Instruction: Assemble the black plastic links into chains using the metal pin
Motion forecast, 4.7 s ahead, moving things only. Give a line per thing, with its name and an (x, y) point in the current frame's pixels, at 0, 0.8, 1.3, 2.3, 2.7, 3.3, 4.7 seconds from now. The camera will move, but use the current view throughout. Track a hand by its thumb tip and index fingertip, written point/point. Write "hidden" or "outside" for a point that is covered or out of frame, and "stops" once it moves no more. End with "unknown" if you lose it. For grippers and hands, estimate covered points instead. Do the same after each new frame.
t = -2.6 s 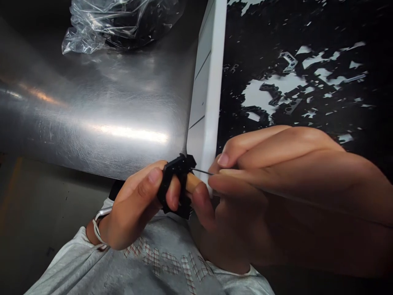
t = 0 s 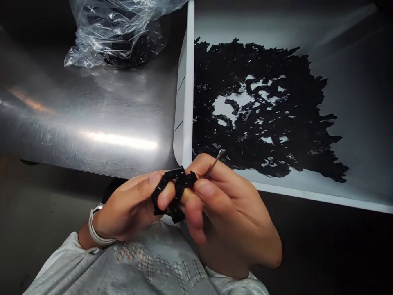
thin metal pin tool: (210, 170) (179, 178) (162, 162) (181, 173) (197, 183) (188, 184) (199, 191)
black plastic link pieces: (175, 190) (153, 192) (140, 191) (152, 197) (167, 206) (163, 185) (176, 207)
left hand: (166, 168)/(154, 209) (150, 175)/(137, 203) (138, 172)/(135, 211) (145, 192)/(141, 231) (163, 221)/(159, 242) (167, 203)/(157, 201) (181, 219)/(168, 220)
right hand: (194, 176)/(199, 193) (162, 181)/(171, 195) (142, 173)/(155, 179) (172, 189)/(160, 187) (192, 186)/(166, 195) (167, 191)/(163, 183) (188, 206)/(171, 198)

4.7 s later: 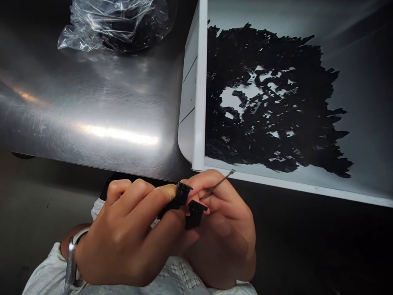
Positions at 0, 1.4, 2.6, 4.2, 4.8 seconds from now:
thin metal pin tool: (214, 188) (224, 201) (231, 193) hidden hidden
black plastic link pieces: (186, 204) (176, 203) (177, 199) hidden hidden
left hand: (192, 218)/(176, 218) (158, 209)/(161, 199) (153, 203)/(169, 208) outside (227, 111)/(242, 102)
right hand: (203, 204)/(180, 194) (189, 181)/(188, 190) (196, 175)/(194, 189) (135, 207)/(134, 208) (123, 210)/(123, 203)

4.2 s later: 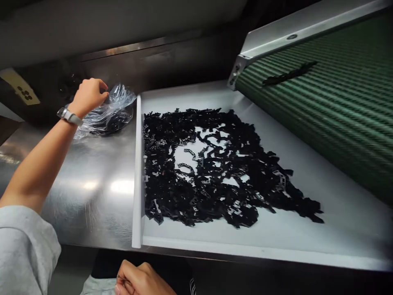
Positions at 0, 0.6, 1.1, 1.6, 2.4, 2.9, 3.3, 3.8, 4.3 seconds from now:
thin metal pin tool: hidden hidden hidden hidden hidden (214, 290) (173, 262) (147, 248) (149, 242)
black plastic link pieces: hidden hidden hidden (185, 169) (189, 157) (165, 201) (132, 263) (111, 265) (109, 232)
left hand: (117, 97)/(112, 94) (188, 166)/(199, 157) (178, 162)/(187, 156) (182, 172)/(184, 173) (190, 165)/(187, 160) (184, 225)/(170, 202) (131, 289)/(128, 252) outside/(104, 287) (106, 266)/(118, 260)
right hand: (117, 293)/(116, 294) outside/(103, 288) outside/(105, 289) (103, 294)/(106, 290) (108, 290)/(109, 289) (181, 272)/(174, 288) (129, 250)/(137, 252) (117, 242)/(127, 245) (123, 238)/(123, 230)

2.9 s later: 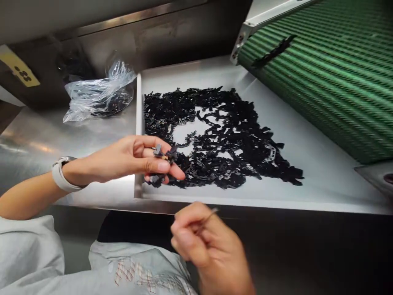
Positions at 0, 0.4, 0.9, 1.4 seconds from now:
thin metal pin tool: (201, 225) (169, 200) (147, 194) (149, 192)
black plastic link pieces: (163, 159) (135, 206) (118, 210) (115, 189)
left hand: (179, 174)/(168, 161) (134, 216)/(132, 203) (99, 225)/(113, 227) (114, 209)/(123, 210)
right hand: (175, 213)/(170, 229) (132, 197)/(139, 200) (122, 194)/(131, 196) (127, 194)/(126, 187)

